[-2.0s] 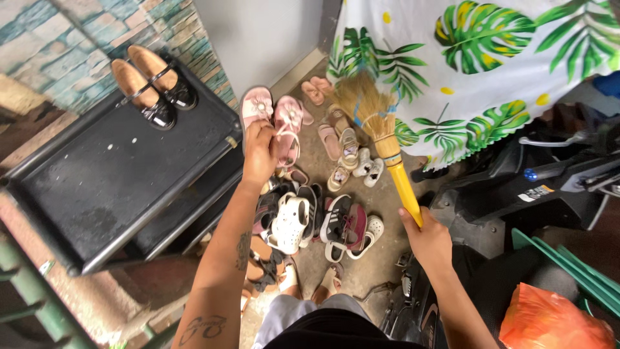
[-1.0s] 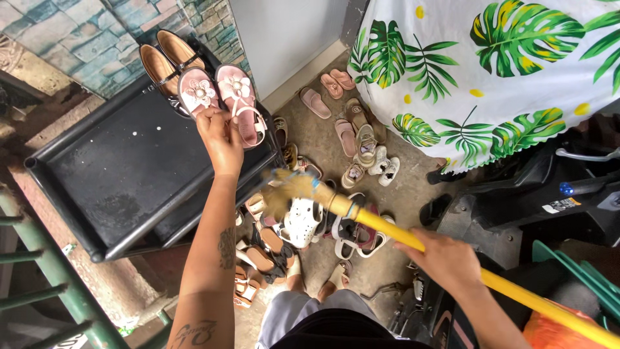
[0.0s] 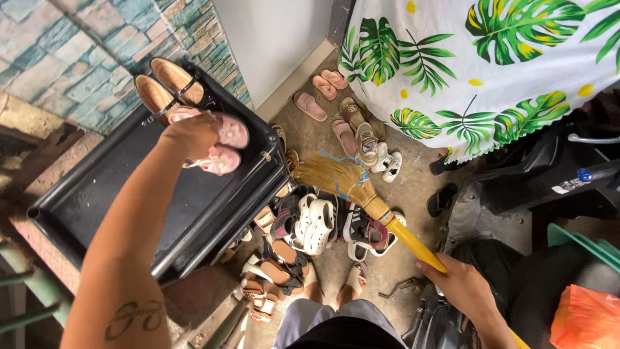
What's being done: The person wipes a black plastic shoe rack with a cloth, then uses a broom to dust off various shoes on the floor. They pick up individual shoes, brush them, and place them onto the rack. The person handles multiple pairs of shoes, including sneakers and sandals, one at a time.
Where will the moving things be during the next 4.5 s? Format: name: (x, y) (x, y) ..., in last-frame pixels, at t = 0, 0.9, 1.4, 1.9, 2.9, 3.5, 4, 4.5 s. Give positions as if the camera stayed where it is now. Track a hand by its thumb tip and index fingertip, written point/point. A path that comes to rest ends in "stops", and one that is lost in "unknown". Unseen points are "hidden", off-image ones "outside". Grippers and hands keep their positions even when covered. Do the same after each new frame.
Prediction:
straw broom with yellow handle: (382, 213) (372, 210) (377, 215) (376, 215) (364, 217) (352, 191) (312, 195) (278, 168)
pair of pink flower sandals: (213, 142) (202, 129) (200, 139) (203, 130) (197, 129) (204, 115) (200, 127) (200, 127)
left hand: (211, 150)/(216, 137) (185, 124)/(166, 109) (181, 122)/(164, 111) (182, 102)/(176, 99) (199, 142)/(165, 146) (227, 147)/(211, 119) (233, 157)/(207, 131) (212, 144)/(166, 120)
right hand: (419, 266)/(434, 269) (403, 263)/(421, 273) (405, 269)/(417, 278) (405, 270)/(416, 275) (392, 268)/(405, 272) (366, 248)/(373, 258) (327, 247)/(334, 244) (304, 220)/(312, 217)

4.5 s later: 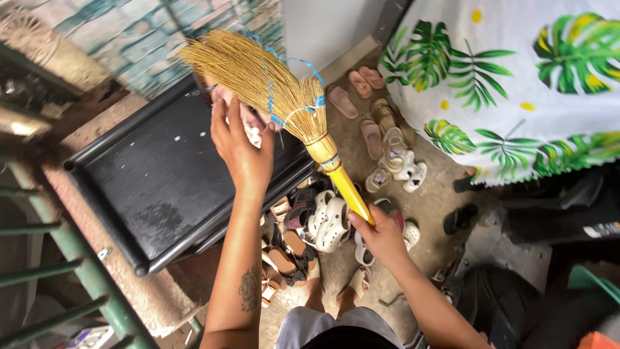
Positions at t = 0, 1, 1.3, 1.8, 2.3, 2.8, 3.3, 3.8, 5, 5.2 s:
straw broom with yellow handle: (327, 160) (487, 209) (515, 225) (507, 221) (442, 196) (443, 219) (453, 261) (447, 263) (469, 245) (463, 236)
left hand: (272, 128)/(234, 99) (474, 165)/(483, 121) (509, 184)/(526, 141) (492, 184)/(505, 142) (412, 164)/(409, 123) (423, 189)/(425, 151) (447, 234)/(456, 199) (445, 249)/(428, 222) (453, 231)/(449, 218) (449, 218)/(447, 207)
right hand: (350, 216)/(356, 213) (479, 268)/(478, 275) (503, 284)/(500, 294) (499, 281)/(494, 290) (444, 254)/(443, 258) (440, 278)/(439, 284) (447, 317)/(446, 326) (442, 317)/(440, 320) (454, 287)/(460, 285) (451, 272)/(455, 272)

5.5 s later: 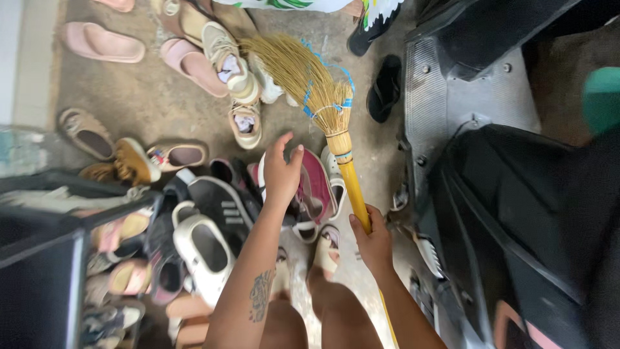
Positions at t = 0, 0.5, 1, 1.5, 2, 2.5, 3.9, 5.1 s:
straw broom with yellow handle: (342, 153) (322, 114) (299, 92) (293, 85) (303, 87) (305, 132) outside outside
pair of small white sneakers: (274, 82) (274, 82) (267, 80) (274, 87) (275, 97) (173, 117) hidden outside
left hand: (300, 148)/(290, 135) (295, 101)/(286, 85) (286, 113)/(285, 89) (279, 112)/(280, 108) (279, 126)/(276, 115) (187, 154)/(187, 149) unknown
right hand: (352, 218)/(362, 208) (328, 167)/(335, 162) (311, 142)/(317, 136) (307, 135)/(314, 131) (317, 136)/(324, 132) (329, 206)/(340, 194) outside outside

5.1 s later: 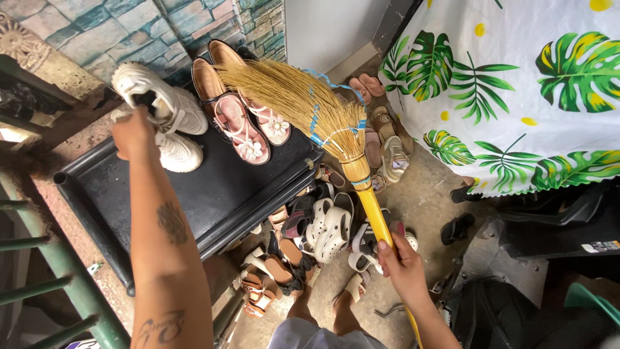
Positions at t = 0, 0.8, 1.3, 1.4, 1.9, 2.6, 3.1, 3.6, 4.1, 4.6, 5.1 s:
straw broom with yellow handle: (359, 179) (361, 184) (364, 183) (362, 182) (360, 180) (357, 178) (311, 185) (229, 210) (277, 233) (418, 270) (479, 286)
pair of small white sneakers: (160, 116) (151, 101) (145, 87) (148, 89) (176, 112) (177, 119) (189, 119) (187, 150) stops
left hand: (145, 104)/(148, 118) (151, 99)/(130, 103) (158, 88)/(125, 94) (158, 87)/(125, 96) (160, 106)/(135, 103) (167, 101)/(138, 96) (200, 133)/(165, 122) (203, 190)/(209, 185) (258, 203)/(249, 192) (425, 252)/(413, 233) (479, 332)/(474, 314)
right hand: (381, 243)/(377, 246) (384, 247)/(380, 244) (385, 245)/(380, 244) (384, 245)/(380, 246) (381, 243)/(378, 248) (380, 240)/(375, 237) (340, 243)/(339, 246) (280, 249)/(279, 230) (280, 257)/(294, 214) (398, 323)/(412, 312) (446, 345)/(450, 345)

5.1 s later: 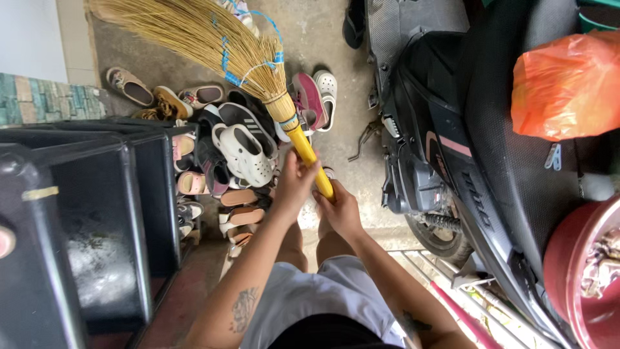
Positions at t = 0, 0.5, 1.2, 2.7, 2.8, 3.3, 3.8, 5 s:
straw broom with yellow handle: (288, 119) (334, 83) (309, 68) (279, 61) stops
beige lace-up sneaker: (244, 76) (244, 76) (244, 76) (240, 78) (239, 73) (206, 60) (208, 116) (141, 310)
beige lace-up sneaker: (231, 34) (231, 34) (231, 34) (230, 23) (241, 15) (323, 16) (292, 46) (146, 195)
left hand: (318, 161)/(309, 147) (345, 122)/(335, 106) (300, 114)/(295, 106) (249, 93)/(248, 89) (248, 92)/(247, 88) (212, 74)/(210, 77) (192, 120)/(195, 135) outside
right hand: (316, 194)/(322, 188) (338, 144)/(339, 135) (315, 108)/(316, 103) (249, 60)/(243, 48) (253, 65)/(250, 54) (321, 33)/(317, 29) (301, 72)/(301, 71) (116, 338)/(105, 332)

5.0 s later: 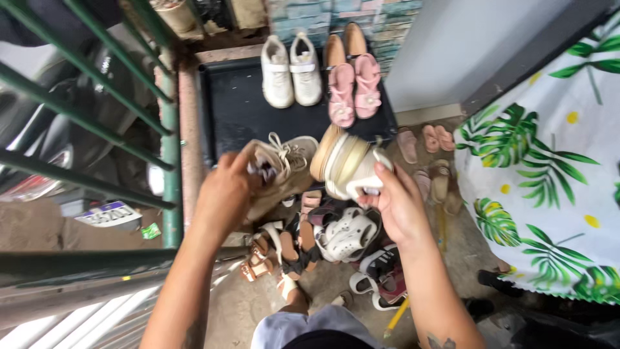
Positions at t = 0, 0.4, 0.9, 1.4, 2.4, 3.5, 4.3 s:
beige lace-up sneaker: (281, 173) (207, 133) (190, 138) (189, 127) (170, 76) (167, 34) (175, 42)
beige lace-up sneaker: (351, 165) (269, 121) (241, 135) (257, 119) (209, 52) (216, 32) (218, 44)
left hand: (249, 191)/(256, 187) (181, 134)/(186, 133) (160, 120)/(158, 119) (209, 129)/(184, 120) (166, 88)/(159, 72) (193, 85)/(149, 41) (230, 104)/(196, 75)
right hand: (381, 166)/(370, 157) (304, 103)/(296, 109) (224, 99)/(224, 101) (279, 139)/(295, 112) (218, 104)/(233, 71) (214, 91)/(240, 58) (239, 106)/(249, 73)

